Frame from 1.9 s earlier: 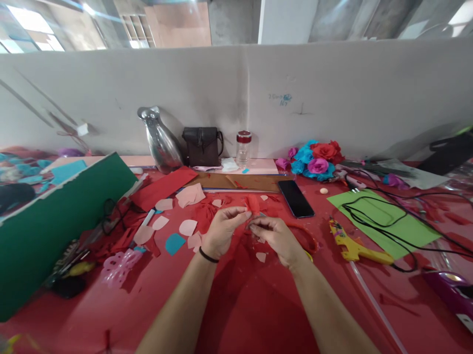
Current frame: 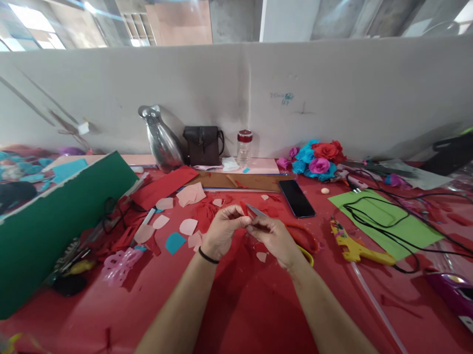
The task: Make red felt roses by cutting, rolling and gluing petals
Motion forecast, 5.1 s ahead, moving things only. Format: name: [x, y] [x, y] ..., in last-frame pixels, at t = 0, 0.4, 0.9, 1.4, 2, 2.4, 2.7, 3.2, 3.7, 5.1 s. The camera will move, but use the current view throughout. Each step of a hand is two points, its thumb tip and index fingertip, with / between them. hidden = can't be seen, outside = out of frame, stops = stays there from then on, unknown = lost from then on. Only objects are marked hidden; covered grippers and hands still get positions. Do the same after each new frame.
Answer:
rolled red felt rose center: [245, 209] [247, 209] [244, 212] [249, 207] [246, 211] [247, 209] [249, 213] [246, 214] [245, 210] [229, 205]
left hand: [254, 219]/[246, 221] [255, 218]/[247, 221] [257, 221]/[245, 221] [258, 223]/[254, 215] [254, 221]/[246, 219] [256, 220]/[249, 220] [258, 223]/[246, 223] [257, 221]/[249, 221] [255, 219]/[245, 222] [238, 205]/[229, 213]
right hand: [244, 229]/[244, 230] [243, 228]/[240, 228] [245, 225]/[242, 227] [246, 223]/[243, 226] [247, 222]/[245, 223] [248, 221]/[244, 220] [247, 222]/[242, 222] [252, 221]/[245, 220] [252, 221]/[244, 219] [241, 234]/[236, 230]

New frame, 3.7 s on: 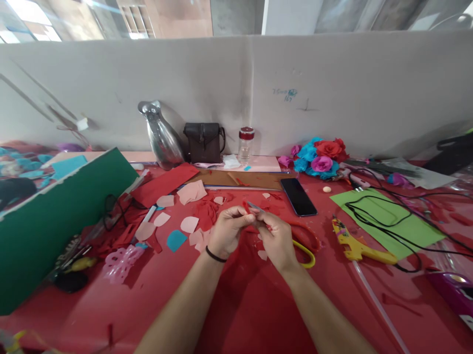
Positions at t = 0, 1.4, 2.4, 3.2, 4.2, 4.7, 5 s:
rolled red felt rose center: [247, 208] [231, 203] [252, 208] [213, 185] [232, 203] stops
red felt petal: hidden hidden hidden [255, 228] [247, 216] stops
left hand: [257, 217]/[246, 220] [240, 203]/[230, 211] [259, 215]/[253, 219] [219, 193]/[216, 199] [252, 215]/[241, 212] [254, 216]/[246, 210] [252, 214]/[243, 208]
right hand: [254, 219]/[246, 218] [242, 232]/[237, 228] [252, 221]/[244, 219] [265, 229]/[261, 226] [252, 217]/[253, 219] stops

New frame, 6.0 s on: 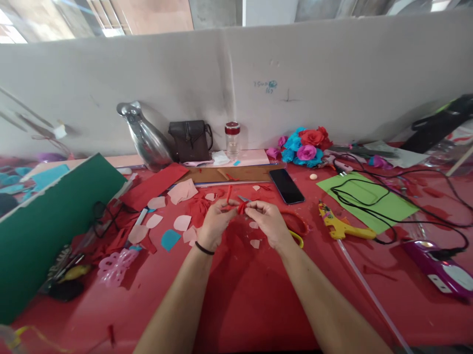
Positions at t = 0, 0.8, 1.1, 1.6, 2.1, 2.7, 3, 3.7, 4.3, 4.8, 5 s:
rolled red felt rose center: [229, 195] [217, 199] [226, 200] [222, 196] [223, 197] [223, 198] [205, 192] [225, 196] [180, 194] [214, 202] [218, 200]
red felt petal: [241, 208] [255, 201] [242, 213] [240, 209] [241, 209] [241, 209] [223, 200] [244, 207] [195, 194] [235, 202] [245, 202]
left hand: [246, 207]/[238, 207] [230, 210]/[225, 205] [246, 210]/[240, 212] [242, 208]/[238, 208] [242, 209]/[239, 203] [240, 209]/[239, 205] [224, 198]/[220, 200] [244, 205]/[238, 208] [200, 190]/[195, 198] [235, 200]/[230, 207] [242, 201]/[237, 210]
right hand: [244, 210]/[244, 211] [265, 203]/[266, 204] [249, 212]/[250, 214] [243, 208]/[244, 209] [245, 212]/[245, 213] [245, 211]/[247, 212] [248, 212]/[249, 208] [241, 213]/[247, 214] [253, 198]/[254, 212] [235, 214]/[238, 203] [244, 207]/[243, 208]

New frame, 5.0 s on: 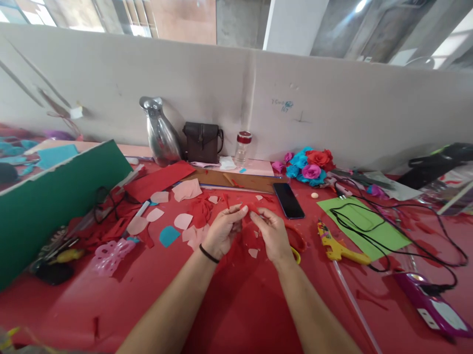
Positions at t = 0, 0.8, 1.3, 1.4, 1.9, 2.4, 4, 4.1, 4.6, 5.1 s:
rolled red felt rose center: [227, 203] [249, 214] [254, 218] [263, 229] [266, 236] [263, 240] [262, 242] [261, 242] [242, 206] [244, 206]
red felt petal: [250, 209] [261, 241] [257, 244] [263, 259] [268, 261] [260, 271] [262, 266] [261, 265] [242, 231] [247, 221]
yellow hot glue gun: [334, 247] [333, 244] [341, 245] [338, 253] [317, 289] [297, 285] [305, 293] [303, 300] [329, 243] [334, 246]
left hand: [250, 208]/[243, 216] [268, 239]/[258, 236] [262, 242]/[254, 239] [267, 254]/[264, 249] [263, 261]/[268, 258] [263, 263]/[262, 258] [255, 263]/[261, 260] [256, 262]/[261, 259] [250, 226]/[248, 226] [246, 223]/[246, 218]
right hand: [249, 214]/[247, 215] [358, 262]/[340, 238] [337, 255]/[336, 247] [332, 261]/[331, 259] [311, 302]/[315, 306] [289, 295]/[298, 304] [298, 302]/[313, 307] [298, 306]/[312, 308] [342, 256]/[332, 242] [257, 225]/[255, 218]

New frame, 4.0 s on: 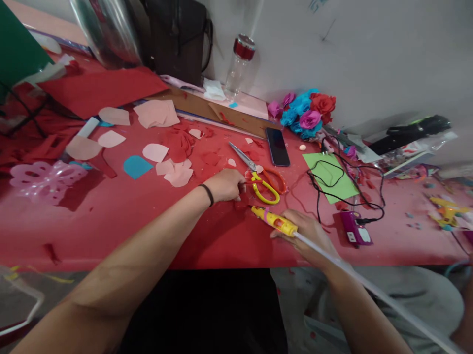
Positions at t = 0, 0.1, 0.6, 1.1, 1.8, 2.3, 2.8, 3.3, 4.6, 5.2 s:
rolled red felt rose center: [246, 183] [246, 182] [232, 140] [234, 141] [235, 134] [244, 143] [246, 144] [249, 145] [249, 151] [250, 149]
red felt petal: [243, 204] [243, 202] [229, 168] [235, 159] [255, 148] stops
yellow hot glue gun: [279, 223] [275, 228] [304, 188] [307, 191] stops
left hand: [237, 201]/[243, 198] [237, 200]/[243, 198] [239, 163]/[237, 164] [234, 161]/[234, 155] [229, 144]/[233, 151] [245, 152]/[241, 158] [249, 155]/[243, 159] [252, 155]/[245, 161] [253, 158]/[247, 162] [249, 156]/[245, 156]
right hand: [271, 229]/[281, 232] [271, 232]/[280, 233] [311, 198]/[306, 188] [246, 165]/[243, 158] [260, 145]/[254, 152] [269, 140]/[262, 145] [267, 141]/[260, 145] [267, 140]/[259, 147] [265, 142]/[259, 150] [271, 141]/[264, 146]

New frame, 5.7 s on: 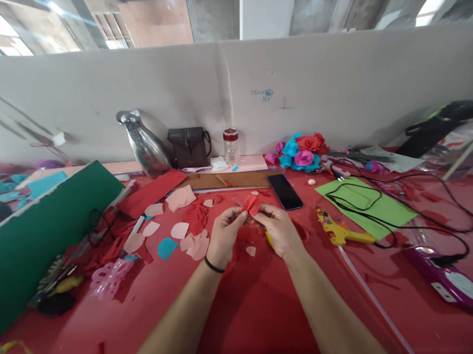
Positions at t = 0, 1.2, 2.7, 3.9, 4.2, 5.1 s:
right hand: [249, 213]/[248, 212] [249, 213]/[249, 212] [248, 213]/[251, 210] [255, 208]/[257, 212] [254, 209]/[257, 213] [258, 205]/[258, 208]

